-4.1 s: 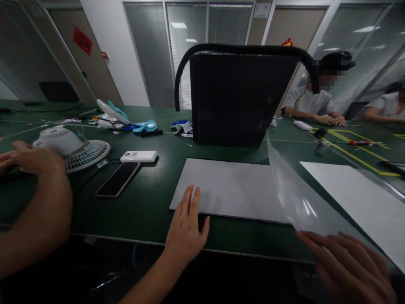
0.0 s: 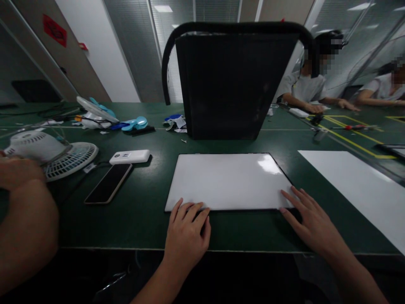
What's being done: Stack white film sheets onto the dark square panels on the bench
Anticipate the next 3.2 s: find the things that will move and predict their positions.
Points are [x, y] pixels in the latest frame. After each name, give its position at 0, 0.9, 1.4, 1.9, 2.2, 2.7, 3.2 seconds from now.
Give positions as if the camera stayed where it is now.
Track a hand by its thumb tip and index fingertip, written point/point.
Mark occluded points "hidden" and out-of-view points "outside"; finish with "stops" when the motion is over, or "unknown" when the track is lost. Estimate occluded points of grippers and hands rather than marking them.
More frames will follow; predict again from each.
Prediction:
opaque white sheet: [358, 186] [358, 186] [327, 185] [302, 185] [223, 180] [228, 182] [229, 179]
left hand: [206, 217]/[212, 211] [204, 216]/[209, 206] [205, 216]/[209, 206] [204, 218]/[208, 197] [207, 217]/[212, 200] [205, 217]/[208, 204] [206, 216]/[207, 198]

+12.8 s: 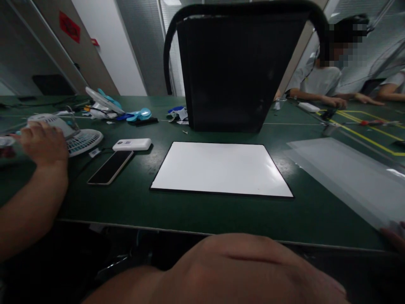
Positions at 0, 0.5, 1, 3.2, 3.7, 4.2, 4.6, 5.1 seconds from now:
glossy translucent film: hidden hidden [358, 170] hidden hidden [327, 176] [220, 169] [219, 168]
glossy translucent film: [351, 173] [309, 165] [269, 157] [220, 167] [220, 167] [220, 167] hidden hidden

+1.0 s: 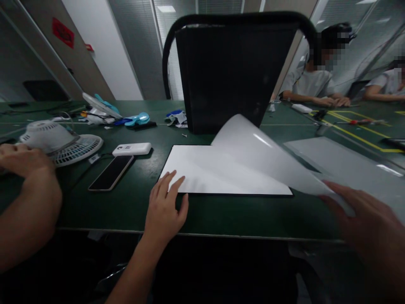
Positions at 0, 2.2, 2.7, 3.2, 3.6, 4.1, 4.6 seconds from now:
glossy translucent film: [351, 167] hidden hidden [323, 174] [222, 170] stops
glossy translucent film: [269, 158] [221, 169] [221, 169] [221, 169] hidden hidden hidden
left hand: [184, 194]/[185, 179] [182, 195]/[181, 188] [183, 195]/[181, 188] [183, 194]/[177, 177] [184, 194]/[175, 171] [184, 195]/[184, 188] [184, 195]/[184, 187]

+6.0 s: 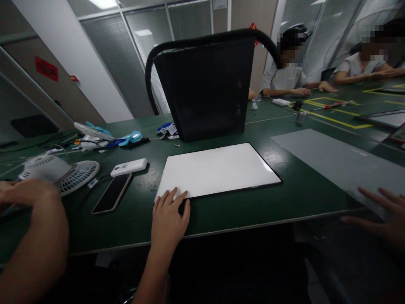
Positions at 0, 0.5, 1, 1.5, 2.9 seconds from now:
frosted translucent film: [314, 160] [304, 161] [207, 180] [212, 184] [214, 171]
left hand: [185, 202]/[186, 193] [185, 200]/[179, 184] [185, 201]/[179, 187] [190, 203]/[191, 194] [191, 202]/[188, 189]

